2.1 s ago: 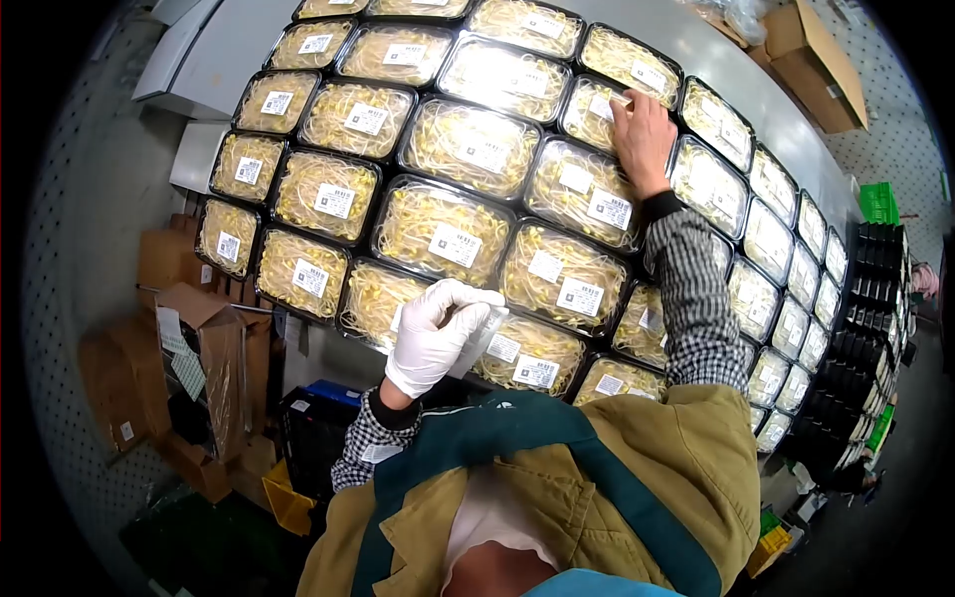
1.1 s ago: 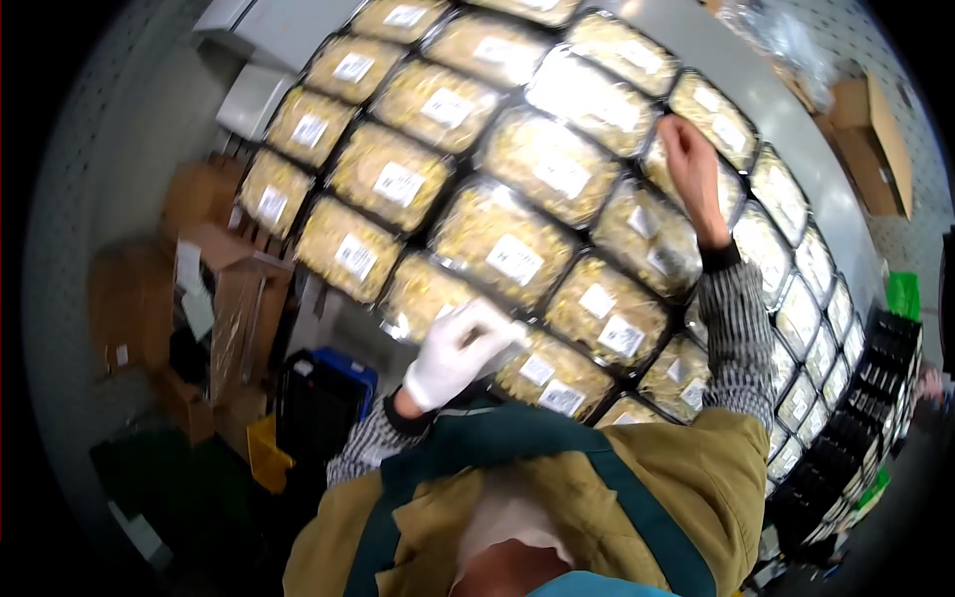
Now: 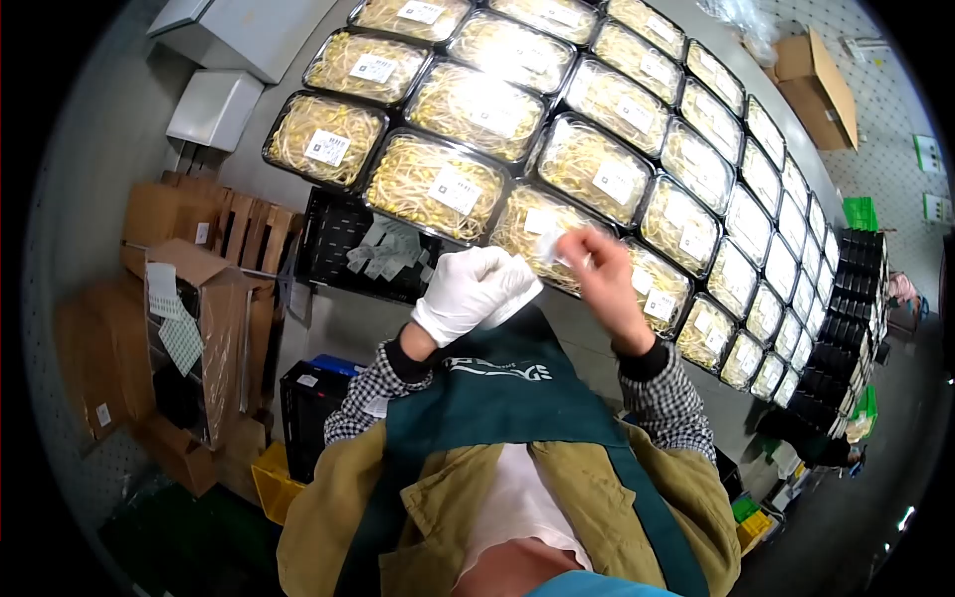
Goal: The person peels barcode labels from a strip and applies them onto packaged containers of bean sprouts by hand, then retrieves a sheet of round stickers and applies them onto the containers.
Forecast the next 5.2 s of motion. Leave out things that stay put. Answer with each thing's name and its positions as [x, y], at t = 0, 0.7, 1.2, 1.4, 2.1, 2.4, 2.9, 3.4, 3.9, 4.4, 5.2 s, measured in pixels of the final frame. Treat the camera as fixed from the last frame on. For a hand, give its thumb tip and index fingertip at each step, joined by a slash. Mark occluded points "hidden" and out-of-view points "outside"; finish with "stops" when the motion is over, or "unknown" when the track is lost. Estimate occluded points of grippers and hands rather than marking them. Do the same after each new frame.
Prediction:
white barcode label strip: [515, 300] [559, 209] [576, 184] [589, 181] [576, 164] [582, 187] [584, 147] [560, 134] [581, 173] [515, 194] [373, 230]
small white barcode label: [549, 246] [585, 153] stops
small white barcode label: hidden [568, 199] [610, 90] [619, 91] [610, 83] [610, 83] [610, 83] [610, 83] [610, 83] hidden hidden
small white barcode label: hidden hidden hidden hidden hidden [633, 54] [645, 36] [645, 36] [645, 36] hidden hidden
small white barcode label: hidden hidden hidden hidden hidden hidden hidden [562, 106] [635, 8] hidden hidden
left hand: [525, 273]/[517, 274] [562, 195]/[552, 201] [580, 171]/[585, 171] [595, 161]/[594, 162] [578, 137]/[572, 144] [601, 150]/[596, 148] [585, 117]/[577, 123] [564, 108]/[554, 119] [584, 160]/[583, 145] [520, 190]/[508, 200] [374, 212]/[374, 226]
right hand: [562, 246]/[558, 247] [587, 202]/[576, 202] [622, 86]/[634, 83] [637, 81]/[643, 76] [614, 95]/[617, 91] [645, 58]/[641, 68] [618, 77]/[604, 86] [588, 106]/[572, 112] [637, 7]/[652, 11] [537, 160]/[541, 165] [381, 226]/[385, 227]

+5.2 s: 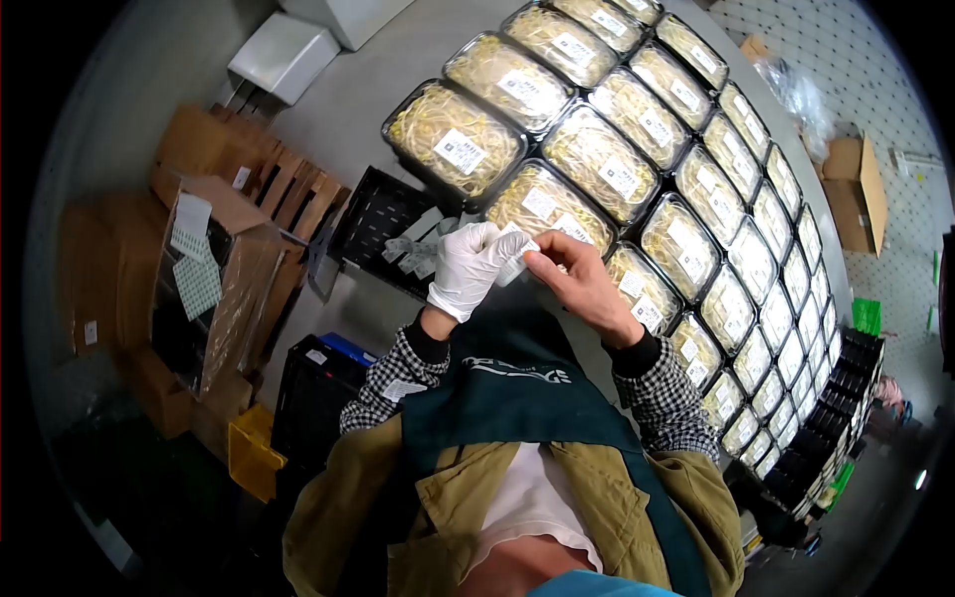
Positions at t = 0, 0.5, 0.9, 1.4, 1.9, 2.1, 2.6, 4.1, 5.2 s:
white barcode label strip: [513, 258] [555, 245] [581, 227] [601, 196] [604, 170] [600, 175] [617, 172] [502, 253] [489, 243]
small white barcode label: [522, 243] [582, 152] [593, 142] stops
small white barcode label: hidden hidden [626, 132] [638, 99] [638, 99] [638, 99] [638, 99] hidden hidden
small white barcode label: hidden hidden hidden hidden hidden [623, 109] [665, 67] hidden hidden
small white barcode label: hidden hidden hidden hidden hidden hidden hidden [504, 135] [433, 116]
left hand: [518, 241]/[510, 252] [567, 218]/[569, 211] [601, 198]/[596, 206] [614, 152]/[601, 164] [611, 150]/[609, 151] [612, 146]/[612, 148] [621, 141]/[622, 135] [515, 238]/[515, 234] [507, 230]/[516, 211]
right hand: [529, 260]/[526, 259] [603, 142]/[620, 151] [644, 139]/[635, 146] [644, 114]/[635, 120] [664, 65]/[641, 84] [639, 112]/[630, 116] [676, 64]/[690, 70] [520, 123]/[524, 133] [502, 52]/[517, 60]

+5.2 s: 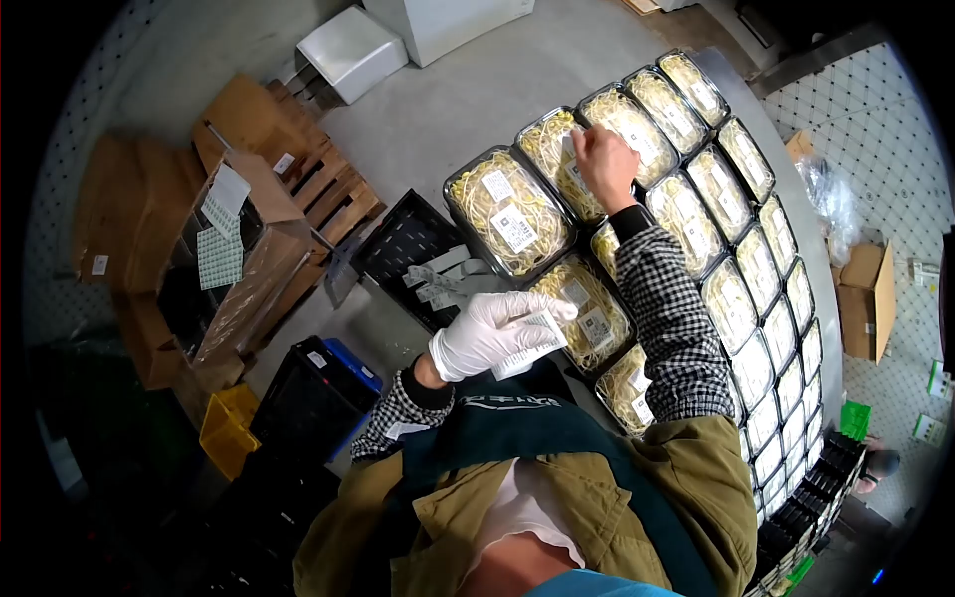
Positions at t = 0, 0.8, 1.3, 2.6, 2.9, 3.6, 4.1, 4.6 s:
white barcode label strip: [533, 343] [558, 347] [563, 253] [569, 243] [573, 226] [584, 339] [543, 363] hidden
small white barcode label: hidden hidden hidden hidden [583, 203] [693, 74] [697, 71] [688, 74]
left hand: [552, 337]/[562, 319] [581, 338]/[579, 337] [568, 212]/[568, 216] [565, 214]/[553, 233] [573, 221]/[556, 238] [584, 346]/[601, 330] [541, 369]/[543, 372] [535, 352]/[545, 349]
right hand: [576, 135]/[588, 146] [637, 103]/[640, 114] [592, 217]/[581, 223] [633, 137]/[623, 148] [600, 205]/[597, 211] [693, 72]/[704, 77] [703, 67]/[708, 76] [708, 82]/[714, 82]

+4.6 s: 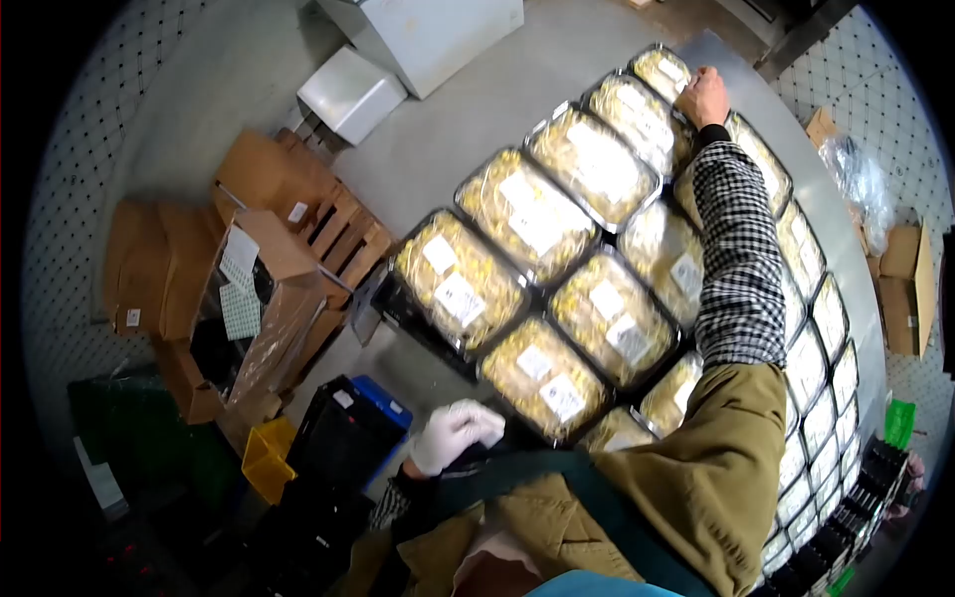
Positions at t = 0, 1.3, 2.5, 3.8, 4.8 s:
sheet of round green stickers: [239, 255] [239, 255] [228, 282] outside [730, 592]
left hand: [487, 427]/[497, 424] [529, 393]/[507, 384] [228, 311]/[226, 305] outside outside
right hand: [692, 73]/[700, 72] [535, 531]/[534, 529] [325, 369]/[325, 362] outside [752, 595]/[764, 596]

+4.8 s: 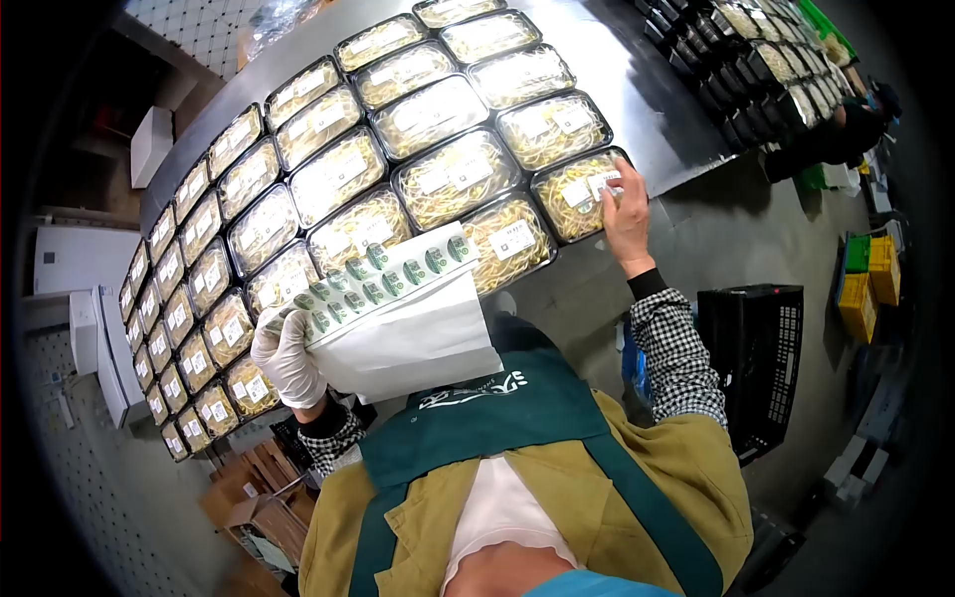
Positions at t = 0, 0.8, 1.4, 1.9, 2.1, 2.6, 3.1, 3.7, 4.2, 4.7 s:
sheet of round green stickers: [395, 316] [376, 191] [378, 148] [404, 160] [401, 153] [373, 146] [339, 174] [287, 199] [273, 228] [254, 282]
left hand: [295, 311]/[293, 310] [306, 286]/[301, 283] [346, 201]/[345, 197] [355, 182]/[365, 187] [345, 198]/[353, 204] [317, 243]/[325, 251] [294, 268]/[302, 274] [293, 241]/[297, 239] [284, 224]/[295, 229] [282, 326]/[268, 301]
right hand: [604, 191]/[615, 160] [544, 134]/[554, 104] [512, 71]/[516, 63] [443, 153]/[425, 150] [475, 32]/[479, 8] [485, 19]/outside [442, 8]/[446, 5] [336, 65]/[338, 60] [301, 197]/[288, 193] [398, 68]/[385, 49]

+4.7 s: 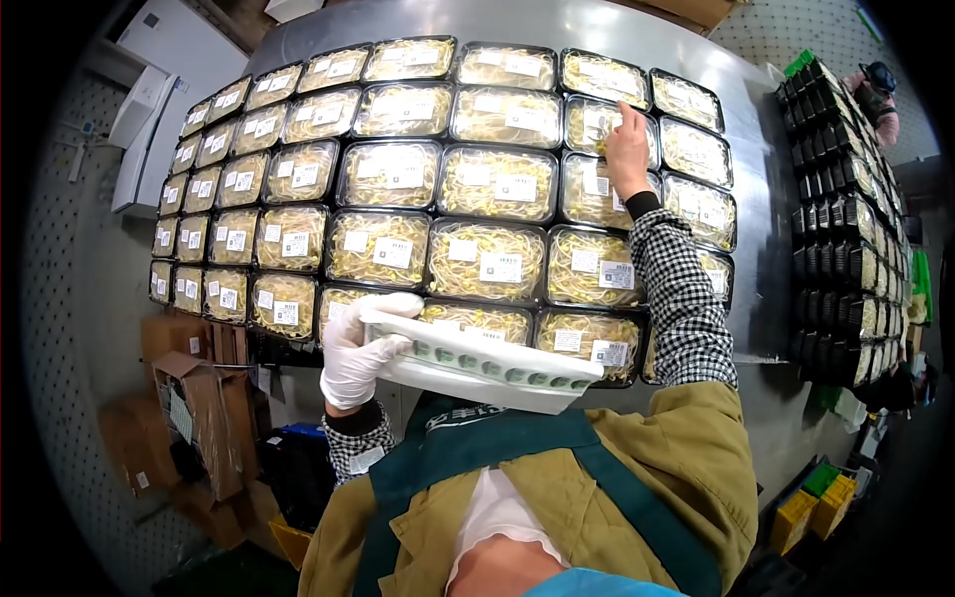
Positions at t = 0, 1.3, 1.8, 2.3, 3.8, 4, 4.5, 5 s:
sheet of round green stickers: [480, 366] [448, 399] [463, 394] [485, 383] [389, 403] [380, 417] [351, 431] [313, 386]
left hand: [409, 343]/[401, 301] [401, 365]/[403, 349] [417, 359]/[416, 352] [456, 344]/[458, 325] [346, 382]/[344, 364] [328, 383]/[327, 376] [311, 390]/[310, 386] [259, 361]/[260, 357]
right hand: [620, 129]/[623, 104] [590, 282]/[603, 283] [607, 199]/[612, 202] [606, 191]/[610, 193] [462, 417]/[468, 412] [449, 419]/[454, 418] [409, 421]/[398, 413] [459, 349]/[461, 332]

